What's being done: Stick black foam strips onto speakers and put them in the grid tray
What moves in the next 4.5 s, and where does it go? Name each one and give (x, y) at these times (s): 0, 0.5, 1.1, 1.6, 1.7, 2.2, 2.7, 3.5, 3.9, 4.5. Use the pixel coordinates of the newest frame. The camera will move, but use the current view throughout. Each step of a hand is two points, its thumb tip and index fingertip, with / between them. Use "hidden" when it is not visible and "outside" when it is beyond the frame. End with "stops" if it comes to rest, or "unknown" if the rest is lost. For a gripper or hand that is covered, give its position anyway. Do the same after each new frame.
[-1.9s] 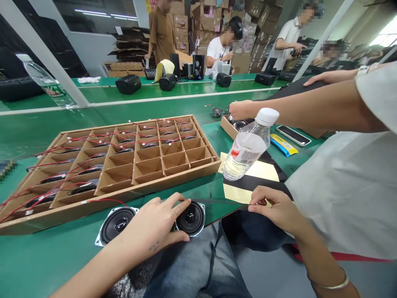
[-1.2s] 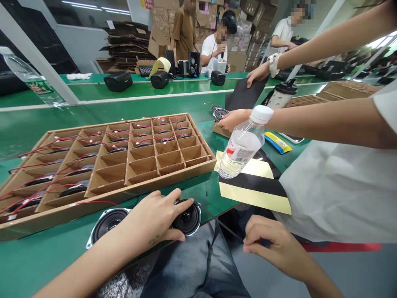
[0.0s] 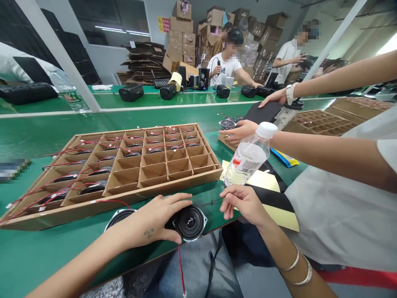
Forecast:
black foam strip: (209, 203) (211, 203) (216, 215) (217, 224) (218, 226) (214, 234) (210, 214) (207, 208) (206, 210) (206, 214)
left hand: (183, 242)/(192, 203) (185, 246)/(190, 211) (186, 244)/(194, 210) (186, 244)/(199, 209) (186, 245)/(200, 210) (187, 250)/(202, 213) (199, 240)/(200, 206) (186, 243)/(196, 210) (188, 244)/(195, 210) (193, 244)/(198, 212)
right hand: (224, 196)/(221, 198) (226, 198)/(228, 197) (233, 222)/(234, 222) (230, 238)/(231, 238) (229, 241)/(230, 241) (222, 248)/(222, 249) (216, 224)/(216, 225) (215, 212)/(217, 211) (214, 215)/(214, 214) (209, 219)/(209, 219)

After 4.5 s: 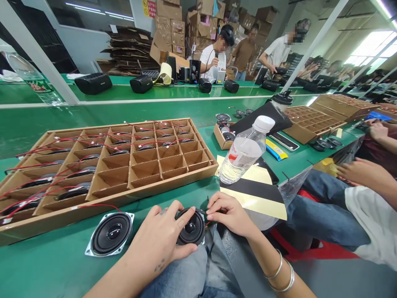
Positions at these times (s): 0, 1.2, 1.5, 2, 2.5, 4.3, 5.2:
black speaker with red wire: (191, 227) (193, 229) (189, 220) (187, 214) (186, 214) (185, 220) (185, 220)
black speaker with red wire: (111, 233) (111, 233) (111, 233) (111, 233) (111, 233) (104, 246) (102, 273)
yellow backing sheet with black foam: (254, 194) (254, 194) (254, 194) (263, 191) (266, 192) (225, 196) (225, 196)
left hand: (190, 243)/(194, 210) (192, 244)/(199, 213) (185, 230)/(191, 204) (183, 222)/(188, 199) (183, 221)/(189, 198) (112, 257)/(120, 229) (112, 285)/(117, 254)
right hand: (206, 217)/(206, 217) (210, 230)/(200, 227) (226, 192)/(218, 191) (227, 190)/(219, 185) (228, 190)/(226, 190) unknown

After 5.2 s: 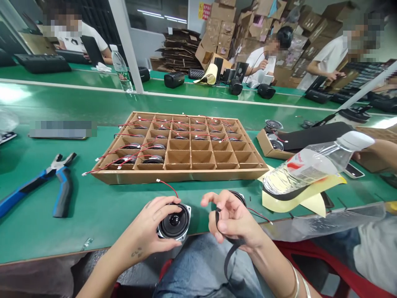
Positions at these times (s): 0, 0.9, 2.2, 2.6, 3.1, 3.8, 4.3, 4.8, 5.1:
black speaker with red wire: (174, 221) (174, 222) (172, 222) (172, 222) (171, 215) (174, 214) (173, 213) (174, 219) (177, 222)
black foam strip: (230, 252) (207, 221) (202, 215) (207, 217) (199, 196) (216, 212) (213, 240) (216, 204) (212, 197)
left hand: (175, 234)/(181, 213) (179, 246)/(179, 199) (177, 242)/(177, 198) (178, 240)/(176, 203) (175, 226)/(173, 199) (174, 223)/(178, 200) (173, 221)/(182, 200) (166, 243)/(183, 201) (166, 241)/(179, 205)
right hand: (220, 227)/(221, 209) (184, 205)/(182, 213) (180, 203)/(182, 209) (180, 208)/(188, 212) (225, 192)/(224, 197) (252, 226)/(252, 234) (242, 277)/(240, 286) (249, 206)/(249, 210) (243, 191)/(244, 195)

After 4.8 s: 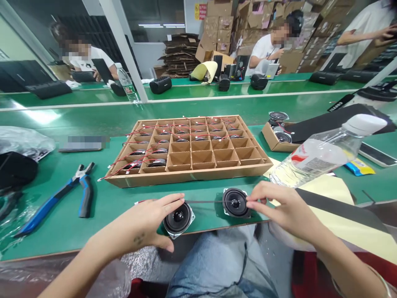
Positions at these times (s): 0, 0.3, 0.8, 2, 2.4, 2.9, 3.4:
black speaker with red wire: (177, 217) (181, 219) (181, 219) (183, 211) (184, 212) stops
black foam strip: (216, 202) (212, 196) (217, 215) (206, 193) (205, 193) (207, 197) (209, 202)
left hand: (171, 240)/(186, 201) (172, 238)/(182, 204) (175, 239)/(184, 203) (183, 225)/(187, 185) (178, 229)/(187, 198) (179, 231)/(188, 200) (179, 230)/(191, 199)
right hand: (248, 202)/(248, 207) (241, 188)/(244, 192) (249, 227)/(252, 234) (225, 191)/(229, 193) (225, 193)/(230, 195) (225, 198)/(228, 198) (224, 207)/(227, 208)

